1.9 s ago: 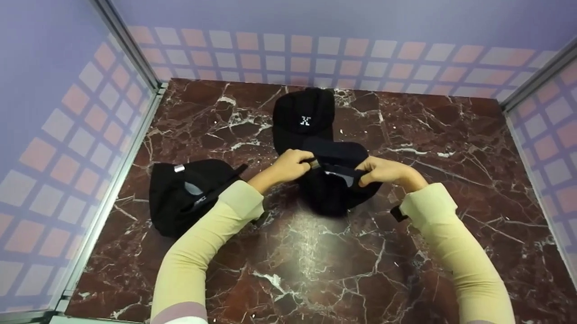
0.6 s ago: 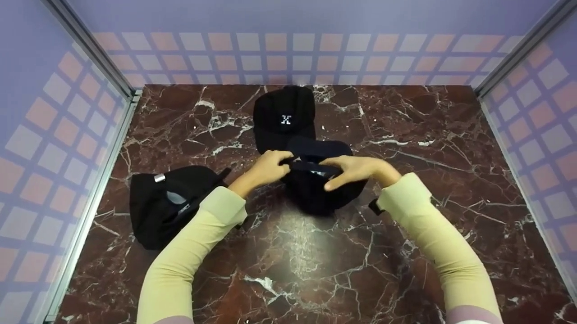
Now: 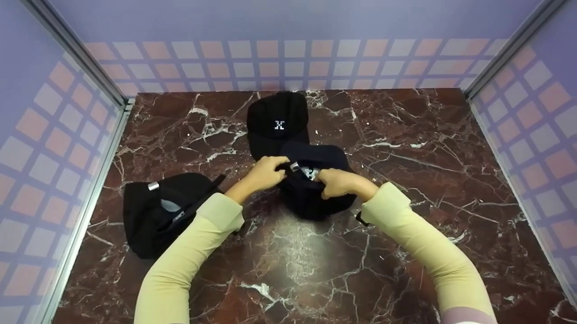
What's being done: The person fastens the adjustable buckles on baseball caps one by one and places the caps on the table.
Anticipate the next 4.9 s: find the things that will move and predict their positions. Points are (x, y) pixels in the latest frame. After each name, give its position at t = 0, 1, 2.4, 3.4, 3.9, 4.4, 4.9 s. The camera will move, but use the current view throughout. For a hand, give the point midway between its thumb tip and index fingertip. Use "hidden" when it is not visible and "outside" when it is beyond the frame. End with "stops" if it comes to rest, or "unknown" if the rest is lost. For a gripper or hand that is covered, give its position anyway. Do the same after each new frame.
right hand: (320, 190) (338, 197) (294, 176) (304, 198) (316, 196) (323, 188) (316, 179)

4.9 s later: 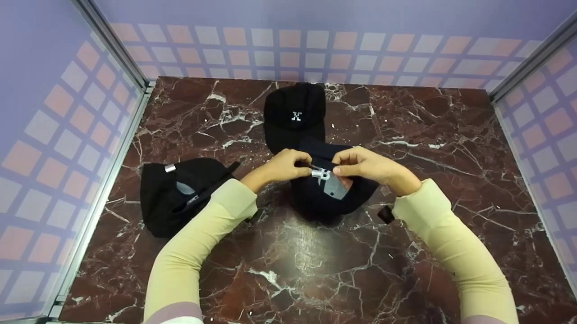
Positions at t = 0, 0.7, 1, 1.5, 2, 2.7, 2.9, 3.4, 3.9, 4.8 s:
right hand: (332, 172) (327, 169) (329, 169) (331, 170) (328, 172) (326, 171) (325, 172) (320, 173) (328, 170) (328, 173)

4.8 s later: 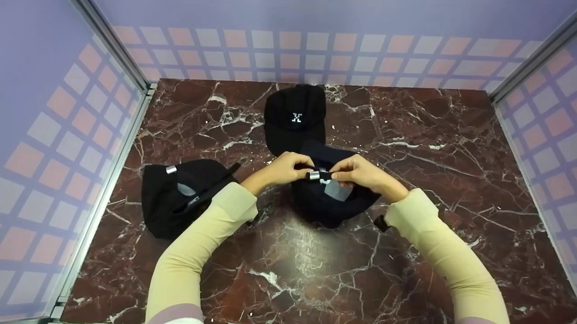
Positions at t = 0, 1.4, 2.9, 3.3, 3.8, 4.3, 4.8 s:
left hand: (310, 169) (310, 169) (312, 170) (312, 170) (312, 170) (315, 166) (317, 180)

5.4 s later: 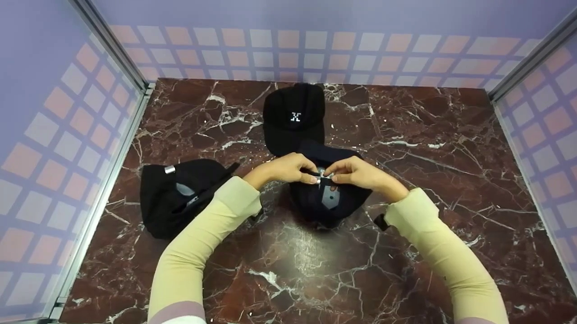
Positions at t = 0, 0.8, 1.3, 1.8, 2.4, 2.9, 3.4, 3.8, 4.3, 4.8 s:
left hand: (313, 178) (293, 169) (287, 170) (291, 164) (291, 147) (291, 146) (290, 148) (290, 151) (290, 153) (299, 145)
right hand: (326, 174) (358, 186) (353, 188) (361, 182) (362, 160) (361, 150) (361, 148) (363, 153) (360, 158) (358, 140)

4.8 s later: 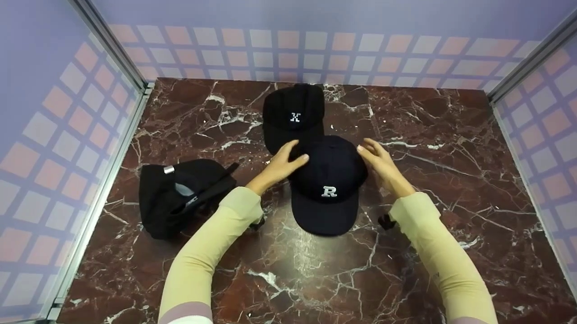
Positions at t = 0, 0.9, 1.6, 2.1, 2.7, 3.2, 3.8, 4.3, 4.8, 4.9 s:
navy baseball cap with white R: (327, 184) (326, 186) (327, 191) (327, 195) (327, 197) (326, 197) (327, 201) (326, 207) stops
left hand: (299, 145) (306, 156) (309, 161) (301, 160) (302, 165) (298, 157) (299, 156) (302, 159) stops
right hand: (358, 140) (339, 155) (343, 159) (344, 160) (344, 160) (345, 160) (340, 161) (335, 164) stops

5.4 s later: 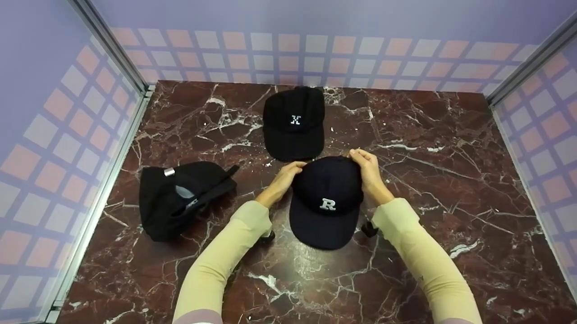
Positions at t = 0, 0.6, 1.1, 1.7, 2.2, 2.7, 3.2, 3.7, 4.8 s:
navy baseball cap with white R: (326, 202) (326, 202) (326, 204) (324, 209) (324, 207) (324, 208) (331, 202) (340, 190) (351, 178)
left hand: (301, 164) (294, 168) (292, 168) (293, 168) (291, 154) (290, 174) (295, 179) (302, 172) (322, 180)
right hand: (346, 151) (360, 163) (358, 166) (360, 164) (358, 160) (358, 180) (363, 178) (366, 173) (383, 167)

